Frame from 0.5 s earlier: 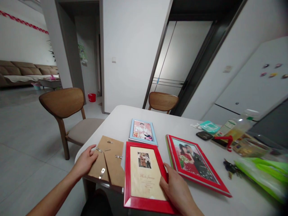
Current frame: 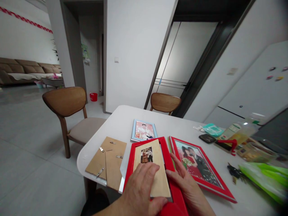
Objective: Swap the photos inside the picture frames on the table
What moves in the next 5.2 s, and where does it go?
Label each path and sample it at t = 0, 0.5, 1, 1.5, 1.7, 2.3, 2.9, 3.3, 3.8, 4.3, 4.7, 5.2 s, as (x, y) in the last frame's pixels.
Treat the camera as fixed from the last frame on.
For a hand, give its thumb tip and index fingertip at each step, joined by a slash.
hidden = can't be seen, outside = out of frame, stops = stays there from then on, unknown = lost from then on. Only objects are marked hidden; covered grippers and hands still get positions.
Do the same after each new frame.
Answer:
red picture frame with purple portrait: (152, 175) (150, 174) (149, 173) (149, 173) (149, 173) (149, 173) (149, 173) (149, 173) (149, 173) (147, 171) (147, 172) (147, 174)
brown backing board of red frame: (107, 161) (107, 161) (107, 161) (107, 161) (107, 161) (107, 161) (107, 161) (110, 158) (143, 167) (149, 167) (148, 166) (144, 169)
purple wedding photo with cream paper back: (150, 167) (126, 161) (126, 159) (142, 164) (154, 177) (150, 170) (148, 170) (148, 170) (148, 170) hidden hidden hidden
left hand: (159, 198)/(160, 170) (109, 171)/(109, 159) (120, 176)/(131, 159) (128, 157)/(129, 151) (135, 178)/(133, 160) (135, 193)/(138, 174) (136, 192)/(139, 177) (100, 183)/(104, 162) (137, 197)/(137, 173) (145, 210)/(142, 187) (144, 209)/(141, 188) (142, 211)/(141, 190)
right hand: (168, 167)/(172, 155) (168, 175)/(168, 165) (135, 154)/(134, 149) (156, 158)/(153, 151) (164, 163)/(162, 153) (159, 158)/(159, 150) (155, 159)/(157, 155) (109, 179)/(113, 163) (154, 186)/(147, 171) (154, 179)/(150, 170) (161, 169)/(157, 168) (156, 169)/(152, 166)

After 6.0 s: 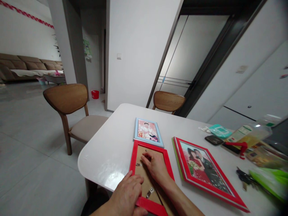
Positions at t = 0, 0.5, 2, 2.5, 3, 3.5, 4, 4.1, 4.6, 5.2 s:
red picture frame with purple portrait: (152, 177) (151, 178) (212, 162) (209, 168) stops
purple wedding photo with cream paper back: hidden hidden (212, 161) (209, 167) stops
light blue picture frame: (148, 131) (148, 131) (148, 131) (149, 140) (154, 159) (143, 165) (146, 167) (146, 167) (145, 167) (146, 170)
pink wedding photo with cream paper back: (148, 131) (148, 131) (148, 131) (149, 139) (152, 156) hidden hidden hidden hidden hidden
left hand: outside/(144, 196) outside/(143, 197) (201, 179)/(197, 159) (156, 171)/(152, 155) (152, 188)/(152, 168) (129, 185)/(127, 165) (132, 194)/(132, 185) (134, 197)/(134, 187) (134, 195)/(133, 187) (133, 199)/(132, 184)
right hand: (143, 156)/(141, 157) (149, 150)/(149, 152) (229, 166)/(226, 160) (185, 176)/(180, 163) (177, 173)/(174, 159) (152, 180)/(143, 166) (139, 175)/(136, 170) (137, 168)/(135, 164) (139, 157)/(137, 156) (151, 155)/(147, 152)

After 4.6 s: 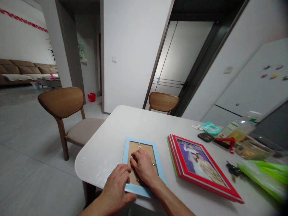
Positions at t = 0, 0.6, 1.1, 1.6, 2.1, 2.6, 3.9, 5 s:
light blue picture frame: (142, 167) (143, 169) (143, 168) (143, 169) (144, 174) (144, 168) (149, 176) (149, 176)
brown backing board of blue frame: (142, 164) (142, 166) (142, 166) (143, 166) (143, 160) (108, 159) (103, 159) (103, 159)
pink wedding photo with cream paper back: hidden hidden hidden hidden hidden (144, 165) (122, 166) (148, 170)
left hand: (131, 195)/(130, 186) (131, 198)/(130, 184) (132, 199)/(131, 184) (131, 197)/(130, 184) (133, 177)/(130, 157) (99, 156)/(98, 149) (118, 191)/(125, 168) (137, 207)/(136, 185)
right hand: (136, 157)/(134, 156) (148, 154)/(144, 152) (146, 151)/(142, 144) (154, 157)/(150, 154) (148, 167)/(145, 157) (161, 167)/(162, 155) (142, 167)/(144, 155) (157, 161)/(154, 154)

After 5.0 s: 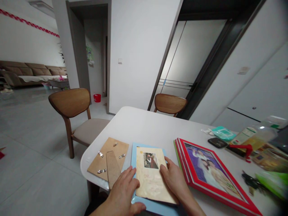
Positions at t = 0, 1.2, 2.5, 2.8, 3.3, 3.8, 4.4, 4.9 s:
light blue picture frame: (154, 179) (152, 177) (153, 173) (152, 174) (152, 173) (151, 174) (151, 176) (152, 178)
brown backing board of blue frame: (109, 160) (151, 174) (153, 170) (152, 171) (150, 170) (149, 169) (149, 174) (153, 178)
left hand: (141, 212)/(140, 189) (145, 199)/(147, 186) (144, 209)/(144, 191) (144, 208)/(143, 194) (142, 207)/(142, 193) (140, 205)/(140, 194) (138, 206)/(139, 195) (139, 211)/(143, 197)
right hand: (163, 164)/(159, 157) (166, 192)/(157, 178) (139, 172)/(136, 171) (138, 172)/(136, 173) (138, 169)/(136, 173) (151, 197)/(146, 200) (148, 148)/(149, 151) (162, 153)/(161, 157)

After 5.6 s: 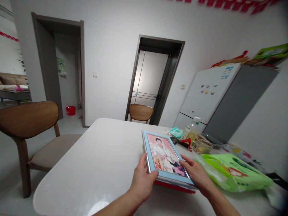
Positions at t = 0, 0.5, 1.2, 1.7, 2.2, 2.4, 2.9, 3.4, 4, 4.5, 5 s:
red picture frame with purple portrait: (170, 185) (152, 177) (128, 162) (124, 143) stops
light blue picture frame: (165, 157) (150, 157) (127, 145) (129, 185) (124, 190) (122, 187) (122, 190) (121, 190) (121, 190) (120, 188) (119, 194)
brown backing board of blue frame: hidden hidden hidden (116, 183) (120, 186) (118, 183) (117, 184) (115, 184) (116, 185) (114, 183) (102, 179)
pink wedding photo with cream paper back: (165, 156) (150, 156) (127, 144) hidden hidden hidden hidden hidden hidden hidden hidden
red picture frame with couple photo: (173, 189) (154, 181) (129, 164) (127, 160) (124, 156) stops
left hand: (155, 172)/(147, 152) (137, 174)/(136, 154) (120, 165)/(119, 148) (118, 189)/(117, 166) (106, 189)/(107, 169) (106, 186)/(106, 169) (105, 195)/(105, 173) (104, 195)/(106, 174) (103, 195)/(106, 174) (104, 195)/(105, 173) (98, 176)/(99, 178)
right hand: (179, 160)/(178, 155) (161, 161)/(159, 160) (139, 150)/(143, 144) unknown

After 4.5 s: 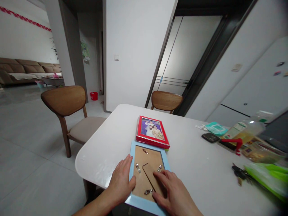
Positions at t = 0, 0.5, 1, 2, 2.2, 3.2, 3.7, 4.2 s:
light blue picture frame: (149, 175) (151, 183) (158, 183) (156, 179) stops
brown backing board of blue frame: (148, 173) (141, 169) (113, 166) (106, 161) (106, 161) (106, 161) (106, 161) (109, 162)
pink wedding photo with cream paper back: hidden hidden (158, 182) (124, 167) (122, 167) (158, 178) stops
left hand: (131, 176)/(131, 157) (128, 160)/(128, 162) (114, 167)/(114, 152) (114, 195)/(120, 168) (118, 197)/(128, 173) (145, 209)/(149, 184) (147, 197)/(149, 190) (98, 182)/(102, 165)
right hand: (155, 188)/(152, 173) (157, 175)/(152, 161) (175, 176)/(172, 162) (163, 172)/(162, 162) (144, 171)/(141, 161) (168, 164)/(166, 155) (159, 165)/(167, 156) (110, 181)/(111, 162)

